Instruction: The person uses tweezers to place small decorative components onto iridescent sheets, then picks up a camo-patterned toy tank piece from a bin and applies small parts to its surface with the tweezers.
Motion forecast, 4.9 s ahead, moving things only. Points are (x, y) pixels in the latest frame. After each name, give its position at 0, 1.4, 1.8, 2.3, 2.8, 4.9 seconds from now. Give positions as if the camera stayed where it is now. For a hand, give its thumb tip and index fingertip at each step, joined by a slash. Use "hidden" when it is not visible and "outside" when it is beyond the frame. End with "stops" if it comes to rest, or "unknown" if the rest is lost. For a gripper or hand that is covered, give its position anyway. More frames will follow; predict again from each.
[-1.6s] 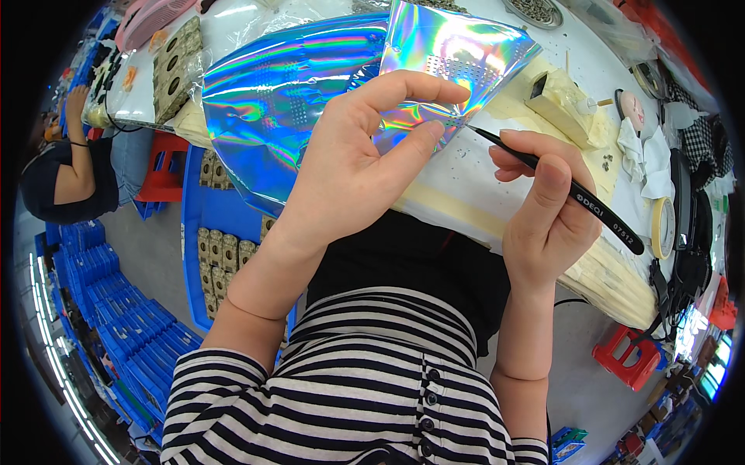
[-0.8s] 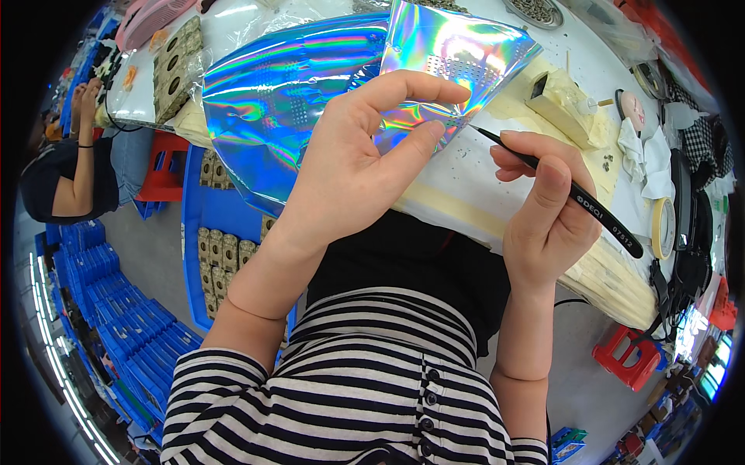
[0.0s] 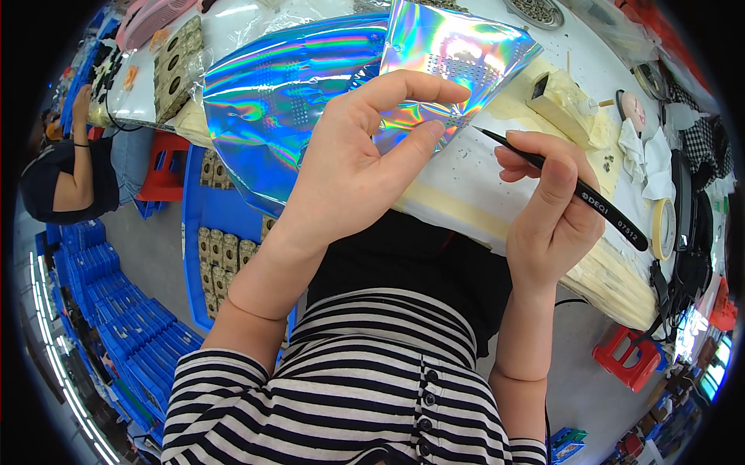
right hand: (570, 158)/(516, 137) (550, 154)/(515, 142) (566, 159)/(513, 138) (554, 151)/(517, 137) (563, 154)/(515, 137) (536, 145)/(515, 140)

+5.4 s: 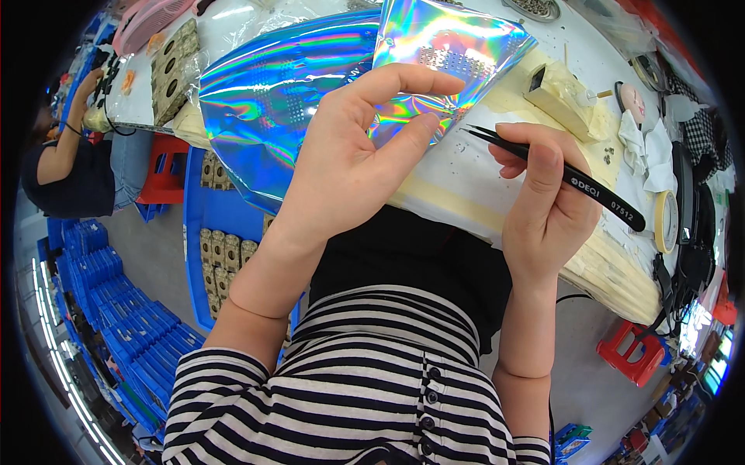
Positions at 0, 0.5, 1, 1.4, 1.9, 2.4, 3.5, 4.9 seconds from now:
black tweezers: (562, 171) (565, 175) (577, 176) (585, 177) (582, 187) (583, 198) (522, 224) (509, 224)
iridescent holographic sheet: (364, 65) (364, 73) (374, 70) (370, 70) (380, 44) (379, 53) (372, 64) (374, 68)
left hand: (438, 122)/(458, 90) (430, 128)/(461, 112) (445, 139)/(466, 120) (452, 144)/(461, 121) (426, 114)/(428, 75) (429, 119)/(434, 89) (441, 131)/(450, 99) (444, 135)/(454, 101)
right hand: (525, 135)/(509, 133) (531, 136)/(515, 137) (565, 139)/(522, 136) (578, 139)/(534, 142) (537, 161)/(533, 145) (539, 173)/(538, 149) (463, 193)/(494, 157) (453, 189)/(486, 149)

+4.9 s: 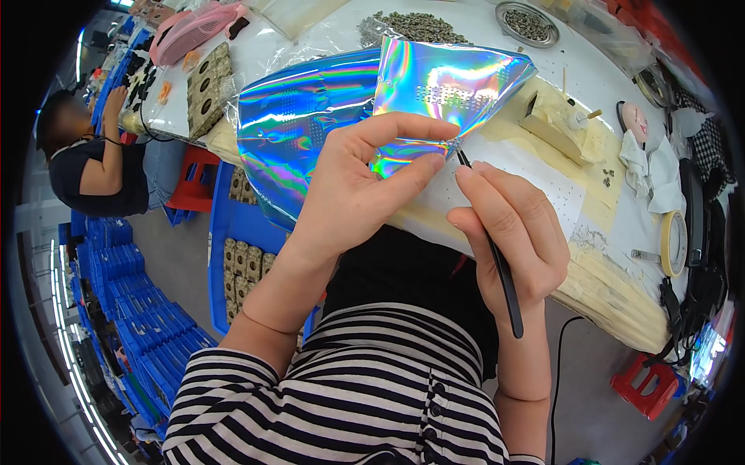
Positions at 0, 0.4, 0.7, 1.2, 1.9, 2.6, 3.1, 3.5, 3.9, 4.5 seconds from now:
black tweezers: (494, 244) (491, 245) (499, 247) (558, 205) (565, 197) (560, 215) (555, 214) (558, 206) (557, 203) (564, 217)
left hand: (438, 163)/(449, 131) (439, 164)/(450, 133) (439, 162)/(450, 134) (452, 162)/(457, 144) (453, 174)/(460, 162) (466, 184)/(459, 164) (464, 180)/(457, 159) (459, 179)/(463, 156) (459, 179)/(459, 159) (452, 167)/(449, 158)
right hand: (443, 211)/(471, 175) (444, 214)/(470, 176) (449, 215)/(476, 182) (537, 183)/(517, 175) (548, 173)/(527, 170) (527, 192)/(513, 183) (515, 189)/(509, 178) (530, 178)/(511, 170) (530, 176)/(512, 167) (521, 190)/(525, 181)

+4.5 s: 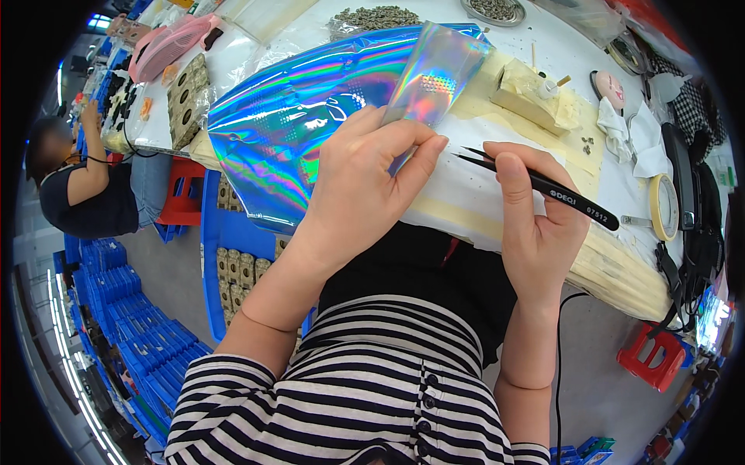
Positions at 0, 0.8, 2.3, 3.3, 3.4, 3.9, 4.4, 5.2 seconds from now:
black tweezers: (544, 185) (564, 180) (543, 185) (542, 167) (550, 168) (549, 165) (559, 163) (552, 169)
left hand: (427, 149)/(423, 140) (398, 101)/(419, 126) (425, 146)/(428, 135) (442, 155)/(442, 139) (434, 152)/(437, 139) (446, 155)/(448, 137) (431, 150)/(436, 132) (442, 152)/(444, 142)
right hand: (496, 162)/(500, 153) (555, 155)/(521, 152) (491, 156)/(492, 146) (511, 140)/(493, 144) (522, 141)/(501, 143) (521, 139)/(500, 142) (535, 136)/(511, 139) (503, 140)/(505, 143)

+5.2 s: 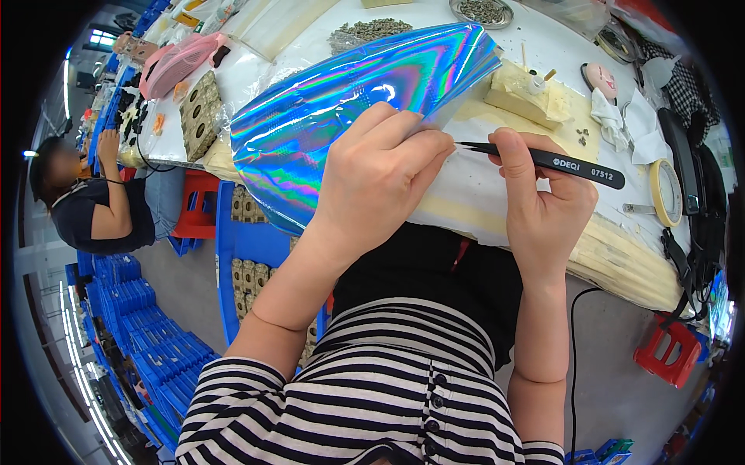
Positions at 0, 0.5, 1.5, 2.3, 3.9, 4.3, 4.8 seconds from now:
black tweezers: (545, 159) (554, 162) (574, 190) (550, 209) (495, 120) (533, 169) (528, 161)
iridescent holographic sheet: (361, 95) (363, 91) (365, 88) (366, 84) (313, 88) (357, 106) (356, 105)
left hand: (440, 152)/(441, 143) (427, 145)/(434, 133) (415, 141)/(420, 126) (422, 143)/(419, 124) (352, 111)/(347, 78) (392, 139)/(394, 109) (391, 134)/(391, 103)
right hand: (494, 135)/(498, 139) (511, 135)/(509, 140) (538, 157)/(531, 159) (513, 167)/(513, 158) (452, 107)/(467, 47) (462, 162)/(482, 133) (461, 157)/(481, 130)

